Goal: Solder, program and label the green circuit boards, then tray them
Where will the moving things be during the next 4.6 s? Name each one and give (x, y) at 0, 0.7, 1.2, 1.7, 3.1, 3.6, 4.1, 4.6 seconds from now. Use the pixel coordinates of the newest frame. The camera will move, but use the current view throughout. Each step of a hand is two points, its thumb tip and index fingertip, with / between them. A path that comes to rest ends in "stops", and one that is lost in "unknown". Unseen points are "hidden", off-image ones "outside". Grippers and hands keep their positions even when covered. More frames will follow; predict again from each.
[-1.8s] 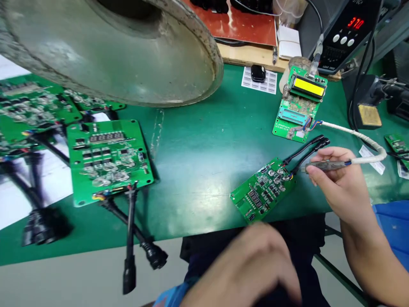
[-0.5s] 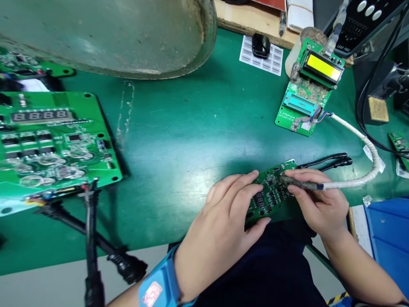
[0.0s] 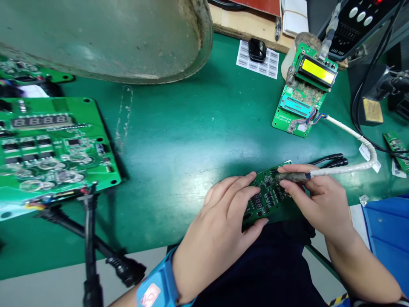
programming probe with white cable: (304, 177) (296, 174) (290, 169) (286, 169) (290, 174) (289, 172) (282, 167) (328, 180)
green circuit board with black cables: (267, 193) (264, 195) (259, 196) (257, 196) (265, 193) (264, 194) (259, 196) (272, 193)
left hand: (257, 214)/(258, 193) (255, 208)/(257, 192) (252, 208)/(255, 191) (250, 210)/(252, 192) (253, 208)/(253, 195) (254, 207)/(254, 196) (250, 209)/(250, 197) (255, 211)/(256, 204)
right hand: (284, 183)/(280, 176) (279, 180)/(273, 167) (276, 178)/(267, 167) (273, 177)/(264, 168) (275, 180)/(267, 168) (275, 179)/(267, 169) (273, 176)/(262, 165) (311, 186)/(305, 165)

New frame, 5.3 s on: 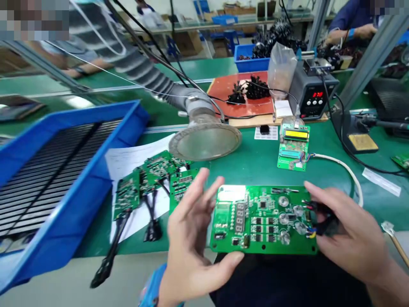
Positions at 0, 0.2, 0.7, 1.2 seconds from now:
green circuit board with black cables: (263, 220) (259, 223) (269, 221) (272, 220)
left hand: (241, 252)/(207, 194) (242, 244)/(218, 192) (248, 239)/(232, 187) (254, 233)/(238, 187)
right hand: (315, 220)/(299, 185) (317, 233)/(308, 196) (324, 239)/(319, 201) (326, 238)/(321, 201)

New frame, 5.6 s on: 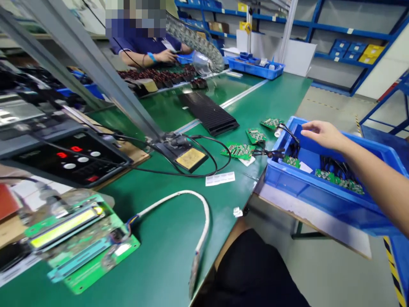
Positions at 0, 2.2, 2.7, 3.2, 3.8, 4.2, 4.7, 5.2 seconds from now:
green circuit board with black cables: (239, 152) (239, 155) (255, 121) (192, 251) outside outside outside outside
green circuit board with black cables: (256, 136) (256, 136) (268, 105) (214, 179) (185, 220) (178, 243) (150, 270) outside
right hand: (299, 134)/(299, 128) (251, 152)/(254, 148) (269, 122)/(275, 98) (245, 250)/(241, 206) (199, 301)/(204, 271) outside/(200, 282) outside/(176, 305) outside

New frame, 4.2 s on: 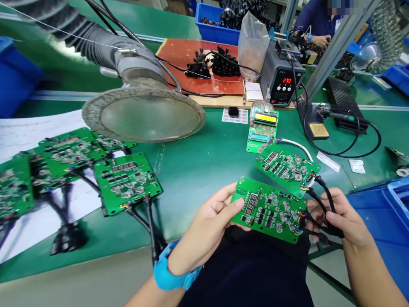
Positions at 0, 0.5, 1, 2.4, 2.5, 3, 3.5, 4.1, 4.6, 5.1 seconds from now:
programming probe with white cable: (305, 151) (305, 151) (305, 151) (295, 176) (291, 175) (279, 180) stops
green circuit board with black cables: (268, 210) (259, 214) (245, 201) (262, 198) (261, 198) (259, 200) (257, 200) (257, 201) (256, 202) (254, 202)
green circuit board with black cables: (288, 168) (275, 167) (236, 170) stops
left hand: (247, 198)/(248, 180) (235, 205)/(238, 186) (231, 220)/(223, 190) (250, 218)/(249, 193) (250, 218)/(249, 193) (250, 218)/(249, 193) (250, 218)/(249, 193) (249, 218)/(248, 194) (248, 217)/(249, 193) (244, 216)/(249, 193)
right hand: (327, 211)/(324, 200) (321, 208)/(317, 196) (283, 175)/(274, 171) (284, 183)/(294, 180) (280, 183)/(287, 176) (271, 190)/(270, 179) (271, 190)/(269, 180) (268, 189)/(265, 179) stops

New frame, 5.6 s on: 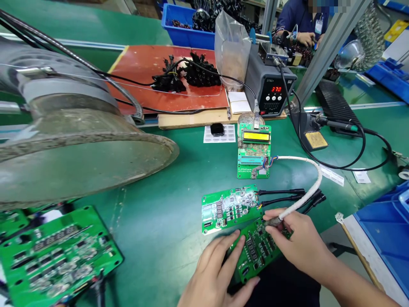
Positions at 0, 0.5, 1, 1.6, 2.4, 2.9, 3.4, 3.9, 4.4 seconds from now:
programming probe with white cable: (279, 219) (277, 219) (280, 220) (293, 225) (292, 227) (291, 229) (287, 232) (283, 230) (280, 230)
right hand: (271, 227)/(264, 219) (270, 226)/(262, 219) (271, 228)/(266, 220) (279, 232)/(276, 224) (280, 234)/(275, 227) (278, 234)/(274, 227) (276, 234)/(269, 228) (273, 234)/(266, 228) (272, 233)/(265, 227)

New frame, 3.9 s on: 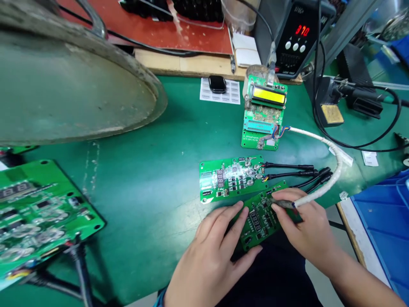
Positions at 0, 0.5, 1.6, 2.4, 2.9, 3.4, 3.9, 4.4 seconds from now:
programming probe with white cable: (291, 205) (287, 204) (287, 199) stops
green circuit board with black cables: (231, 177) (231, 177) (231, 177) (231, 177) (231, 177) (231, 177) (234, 176) (247, 176)
left hand: (250, 241)/(250, 211) (247, 240)/(250, 212) (248, 240)/(249, 210) (247, 240)/(250, 210) (242, 262)/(246, 219) unknown

